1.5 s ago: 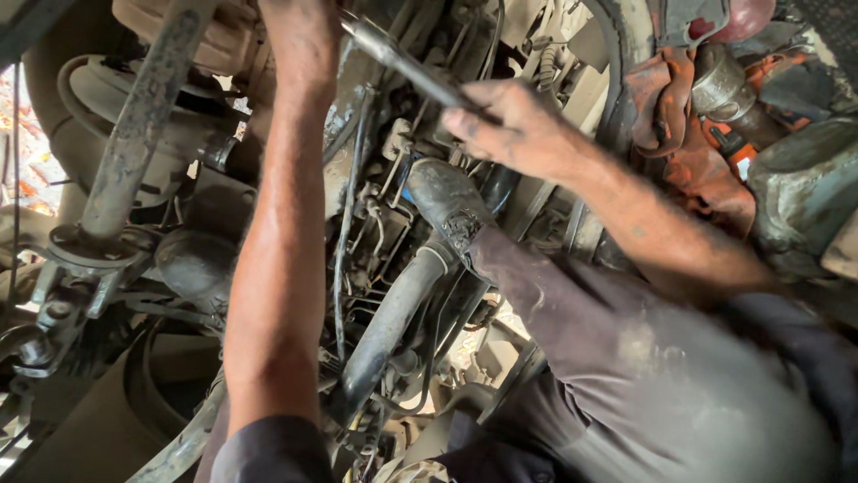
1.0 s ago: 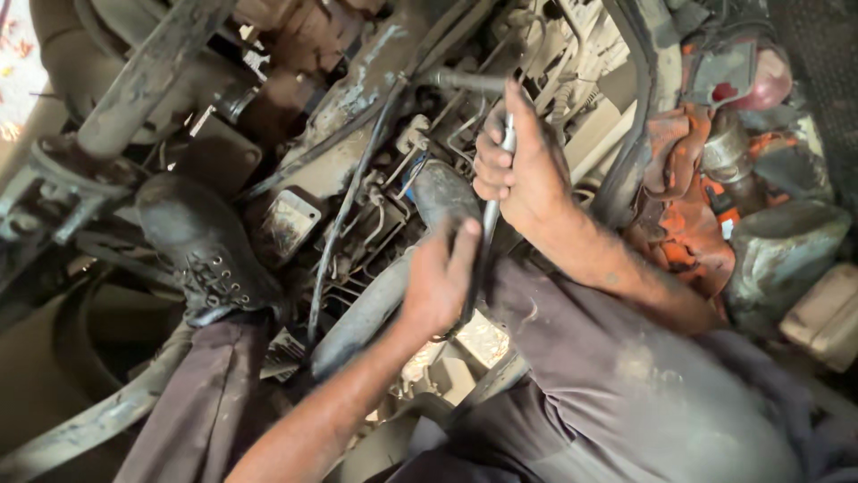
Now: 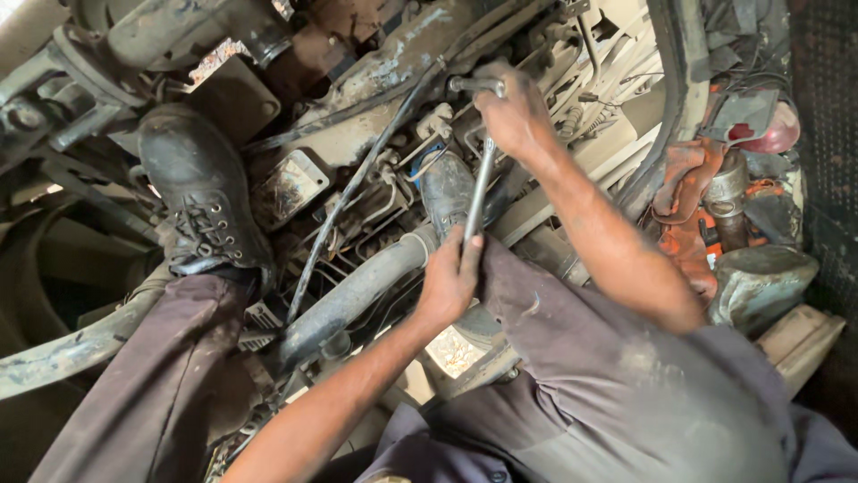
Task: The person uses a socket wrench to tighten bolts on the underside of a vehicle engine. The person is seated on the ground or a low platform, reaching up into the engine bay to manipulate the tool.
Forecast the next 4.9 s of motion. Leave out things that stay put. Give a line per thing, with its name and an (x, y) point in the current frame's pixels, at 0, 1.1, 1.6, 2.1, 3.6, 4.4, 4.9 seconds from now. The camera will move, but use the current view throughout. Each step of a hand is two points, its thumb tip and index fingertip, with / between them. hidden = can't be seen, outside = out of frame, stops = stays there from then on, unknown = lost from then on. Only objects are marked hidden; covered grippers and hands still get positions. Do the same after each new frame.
steel socket wrench with extension: (481, 181) (501, 23) (447, 67) (460, 177) (483, 192) (426, 78) (454, 33)
right hand: (479, 91)/(478, 71) (492, 61)/(493, 92) (469, 103)/(478, 111) (497, 96)/(494, 86) (463, 98)/(464, 89) (494, 64)/(501, 67) (474, 74)/(472, 90)

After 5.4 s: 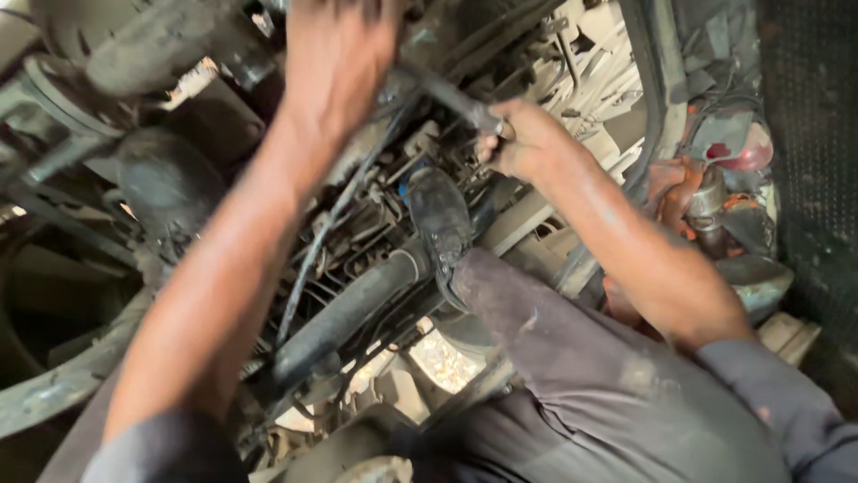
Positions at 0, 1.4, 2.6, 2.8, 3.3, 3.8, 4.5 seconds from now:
steel socket wrench with extension: (442, 90) (446, 193) (387, 94) (390, 125) (465, 203) (477, 195) (429, 187)
right hand: (486, 114)/(482, 119) (450, 106)/(449, 108) (463, 95)/(446, 102) (465, 106)/(449, 110) (470, 111)/(474, 114) (458, 107)/(460, 113) (439, 99)/(436, 102)

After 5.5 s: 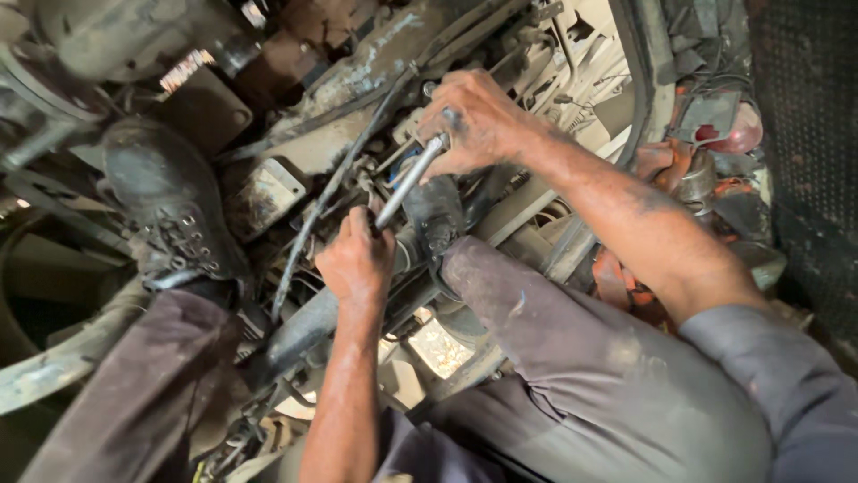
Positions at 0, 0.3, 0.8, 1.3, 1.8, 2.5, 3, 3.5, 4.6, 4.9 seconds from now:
steel socket wrench with extension: (410, 180) (411, 183) (397, 173) (388, 164) (383, 150) (375, 133) (373, 129) (393, 130) (493, 106) (507, 96)
left hand: (379, 228)/(369, 223) (377, 230)/(370, 217) (343, 208)/(345, 193) (336, 200)/(330, 176) (320, 169)/(323, 155) (307, 153)/(310, 126) (302, 134)/(305, 121) (350, 157)/(330, 144) (505, 143)/(508, 147) (529, 129)/(534, 126)
right hand: (429, 175)/(431, 138) (429, 188)/(431, 135) (408, 182)/(431, 138) (400, 171)/(425, 131) (395, 158)/(433, 131) (384, 142)/(424, 118) (384, 139)/(425, 121) (467, 83)/(453, 97) (432, 4)/outside (426, 10)/outside

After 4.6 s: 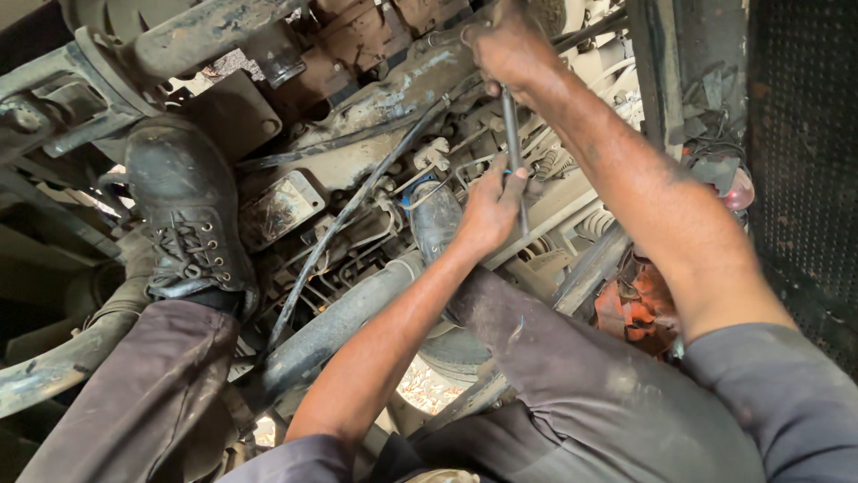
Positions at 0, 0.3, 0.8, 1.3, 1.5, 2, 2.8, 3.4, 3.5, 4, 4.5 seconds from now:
steel socket wrench with extension: (512, 134) (524, 127) (510, 116) (506, 117) (509, 120) (507, 114) (266, 160) (61, 314) (58, 321) (41, 270) outside
left hand: (521, 171)/(521, 174) (542, 160)/(545, 157) (537, 153)/(540, 182) (534, 157)/(538, 187) (536, 158)/(539, 189) (539, 162)/(536, 186) (231, 233)/(196, 202) outside (66, 422)/(56, 410) (46, 390)/(35, 386) outside
right hand: (468, 32)/(484, 19) (459, 37)/(477, 27) (451, 30)/(467, 42) (442, 22)/(449, 34) (443, 24)/(444, 31) (442, 16)/(458, 30) (274, 166)/(311, 155) (91, 363)/(149, 292) (83, 367)/(140, 300) (43, 303)/(95, 250) outside/(10, 253)

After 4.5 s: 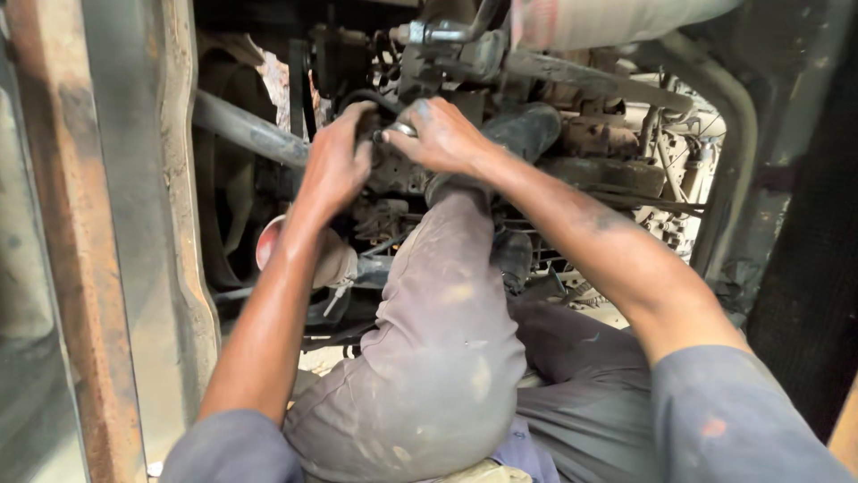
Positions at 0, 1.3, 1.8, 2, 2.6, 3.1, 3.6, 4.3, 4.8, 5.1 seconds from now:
steel socket wrench with extension: (397, 130) (411, 144) (414, 152) (422, 143) (426, 145) (425, 162) (415, 166) (377, 185) (416, 149) (426, 124)
left hand: (363, 150)/(371, 111) (364, 140)/(371, 120) (388, 159)/(388, 147) (382, 154)/(385, 140) (378, 152)/(381, 135) (388, 150)/(387, 134) (385, 111)/(370, 111) (382, 113)/(371, 116) (375, 119)/(365, 115) (370, 126)/(370, 103)
right hand: (388, 137)/(407, 134) (436, 149)/(442, 148) (435, 158)/(439, 149) (458, 142)/(461, 134) (458, 152)/(469, 139) (454, 181)/(472, 188) (437, 203)/(453, 214) (375, 242)/(388, 254) (446, 176)/(458, 174) (465, 140)/(483, 130)

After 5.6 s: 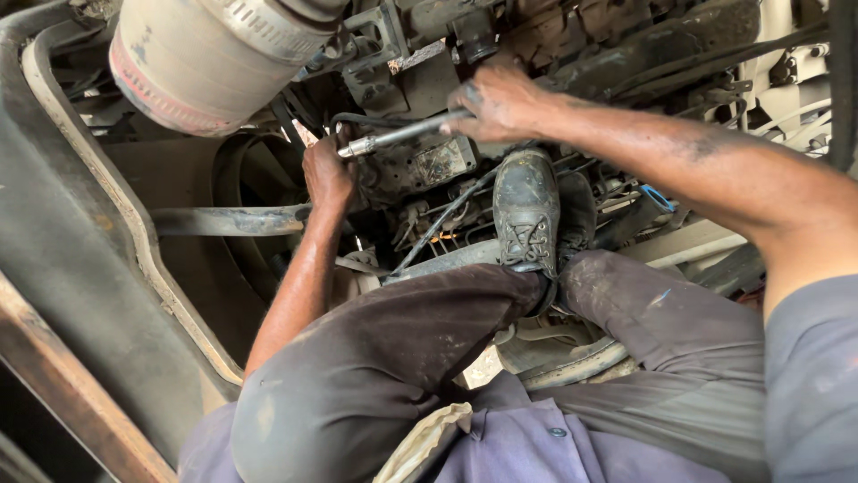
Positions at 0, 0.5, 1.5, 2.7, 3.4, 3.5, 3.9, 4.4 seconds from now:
steel socket wrench with extension: (405, 131) (405, 146) (407, 172) (387, 183) (421, 241) (418, 238) (404, 188) (399, 179)
left hand: (351, 150)/(343, 146) (349, 134)/(344, 153) (352, 143)/(344, 155) (369, 238)/(364, 226) (368, 229)/(372, 224) (367, 231)/(371, 225) (366, 229)/(367, 219) (365, 228)/(366, 216)
right hand: (448, 127)/(464, 110) (447, 145)/(470, 140) (442, 177)/(451, 157) (410, 165)/(422, 141) (452, 254)/(460, 246) (448, 246)/(454, 236) (434, 182)/(459, 165) (424, 170)/(434, 151)

